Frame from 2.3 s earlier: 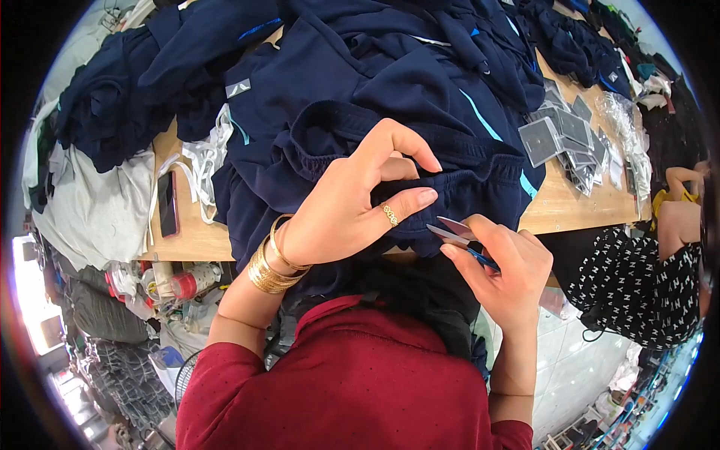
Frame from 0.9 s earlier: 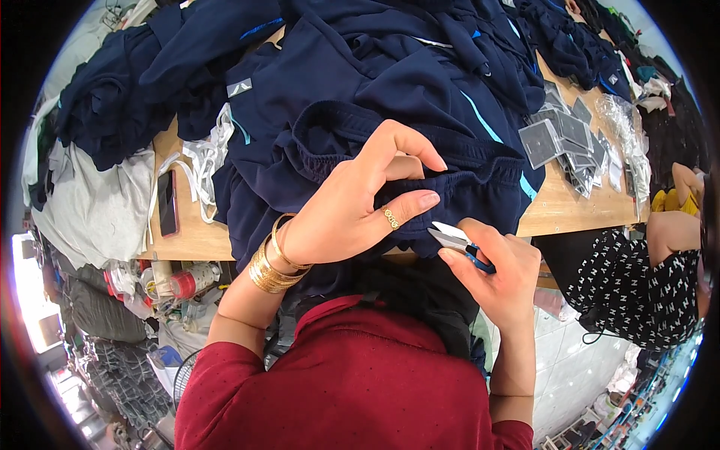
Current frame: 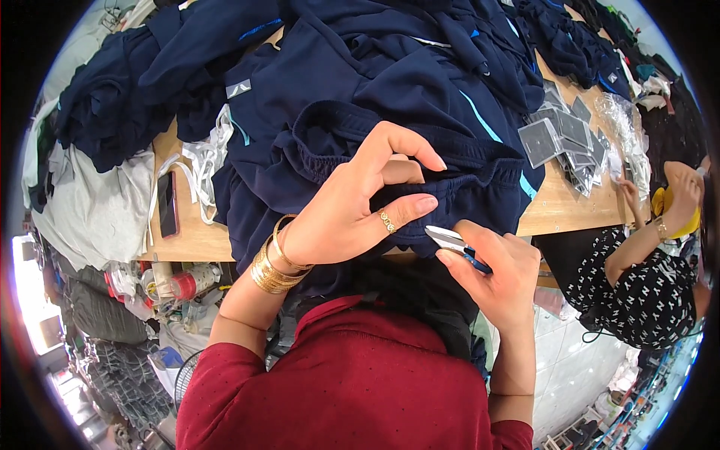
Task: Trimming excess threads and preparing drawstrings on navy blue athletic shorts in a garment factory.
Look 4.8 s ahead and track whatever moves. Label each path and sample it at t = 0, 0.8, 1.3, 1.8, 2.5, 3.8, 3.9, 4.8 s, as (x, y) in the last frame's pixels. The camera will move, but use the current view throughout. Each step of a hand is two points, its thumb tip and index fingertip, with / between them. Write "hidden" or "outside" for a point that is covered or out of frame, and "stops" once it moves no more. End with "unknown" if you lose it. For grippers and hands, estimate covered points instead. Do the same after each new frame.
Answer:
blue-handled thread snips: (462, 247) (458, 248) (464, 250) (458, 251) (505, 200) (502, 232) (489, 250) (492, 289)
left hand: (423, 208)/(424, 179) (423, 206)/(425, 160) (422, 201)/(420, 157) (421, 200)/(420, 157) (408, 184)/(407, 157) (405, 228)/(421, 218) (405, 214)/(431, 217) (366, 169)/(398, 176)
right hand: (438, 253)/(459, 234) (435, 254)/(455, 234) (439, 253)/(460, 235) (433, 257)/(455, 238) (476, 209)/(485, 173) (480, 216)/(474, 186) (476, 223)/(468, 194) (482, 240)/(490, 242)

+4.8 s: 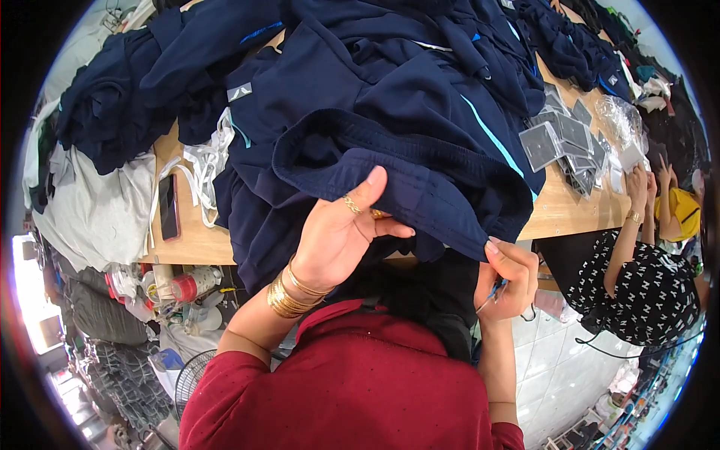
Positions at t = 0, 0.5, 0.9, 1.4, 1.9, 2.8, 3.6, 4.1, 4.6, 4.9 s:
blue-handled thread snips: (494, 292) (471, 274) (475, 242) (473, 236) (476, 238) (472, 250) (475, 250) (477, 250) (468, 253) (466, 252)
left hand: (368, 173)/(400, 180) (381, 184)/(415, 191) (392, 187)/(415, 191) (387, 185)/(418, 190) (382, 184)/(416, 186) (400, 205)/(409, 188) (412, 222)/(407, 186) (408, 218)/(402, 185) (413, 219)/(407, 181) (412, 218)/(409, 180)
right hand: (484, 244)/(491, 245) (447, 265)/(463, 236) (449, 248)/(474, 229) (455, 240)/(478, 223) (455, 241)/(476, 225) (451, 254)/(475, 237) unknown

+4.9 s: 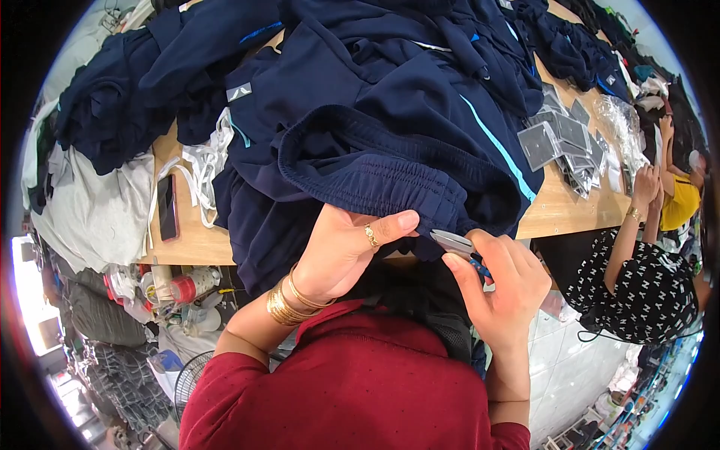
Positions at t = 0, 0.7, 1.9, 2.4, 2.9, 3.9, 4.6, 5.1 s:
blue-handled thread snips: (467, 251) (475, 247) (469, 247) (486, 239) (484, 230) (481, 231) (473, 236) (473, 236)
left hand: (413, 217)/(409, 179) (408, 213)/(412, 183) (408, 218)/(411, 177) (410, 220)/(413, 181) (409, 225)/(412, 182) (409, 226)/(415, 190) stops
right hand: (449, 256)/(471, 239) (456, 251)/(475, 237) (455, 251)/(474, 236) (463, 242)/(480, 231) (462, 235)/(490, 215) (459, 238)/(483, 220) (454, 241)/(476, 224) (456, 239)/(476, 225)

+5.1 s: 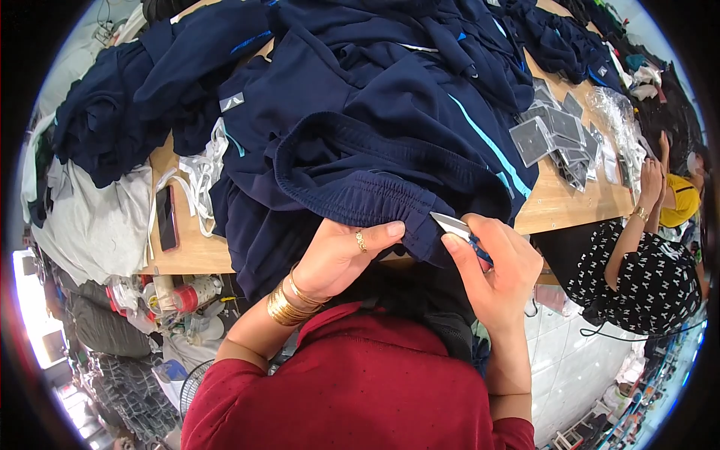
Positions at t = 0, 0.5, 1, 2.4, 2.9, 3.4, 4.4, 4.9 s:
navy athletic shorts with light blue stripe: (385, 138) (383, 140) (387, 159) (390, 150) (389, 146) (386, 142) (388, 148) (390, 148)
blue-handled thread snips: (465, 234) (492, 211) (465, 248) (596, 183) (602, 191) (516, 166) (499, 182) (464, 202)
left hand: (399, 226)/(408, 194) (383, 233)/(389, 200) (334, 290)/(338, 277) (272, 109)/(271, 131) (280, 113)/(264, 140) (386, 142)/(376, 136) (417, 166)/(413, 171) (416, 167)/(412, 174)
right hand: (448, 237)/(468, 223) (475, 217)/(493, 203) (437, 245)/(460, 212) (566, 189)/(565, 182) (579, 188)/(579, 183) (498, 169)/(501, 170) (457, 174)/(460, 175) (451, 205)/(468, 191)

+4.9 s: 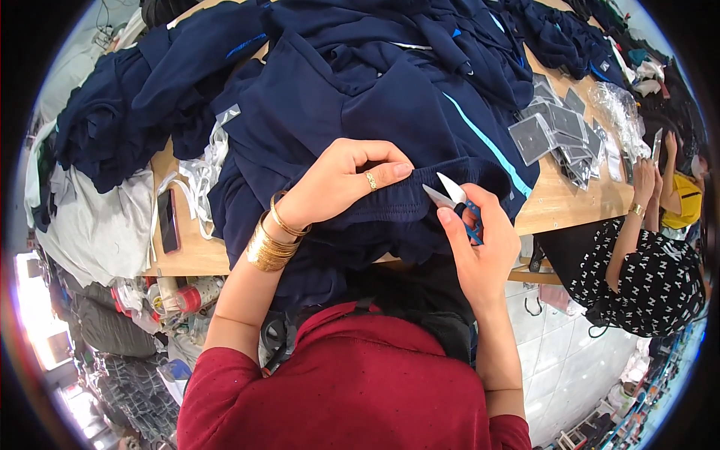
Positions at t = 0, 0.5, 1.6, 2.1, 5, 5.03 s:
blue-handled thread snips: (457, 205) (453, 207) (451, 209) (448, 212) (467, 198) (480, 197)
right hand: (443, 208)/(462, 193) (437, 210)/(457, 197) (436, 212)/(457, 198) (432, 214)/(451, 200) (445, 210)/(467, 190) (451, 206)/(475, 182)

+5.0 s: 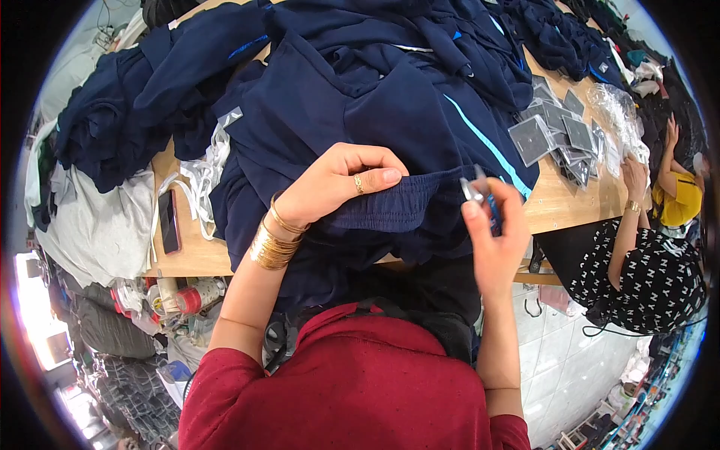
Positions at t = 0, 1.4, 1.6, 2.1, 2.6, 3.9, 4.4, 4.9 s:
blue-handled thread snips: (483, 198) (480, 223) (475, 228) (473, 226) (482, 214) (497, 149) (491, 147) (507, 147)
left hand: (399, 175)/(403, 184) (429, 186)/(429, 192) (431, 188)/(431, 193) (431, 193)/(432, 196) (433, 195)/(433, 199) (344, 144)/(349, 133) (409, 183)/(411, 172) (354, 148)/(351, 148)
right hand: (454, 207)/(478, 183) (461, 226)/(483, 207) (457, 229)/(480, 211) (454, 230)/(476, 211) (468, 223)/(486, 202) (475, 155)/(481, 159) (469, 149)/(467, 156) (481, 143)/(480, 148)

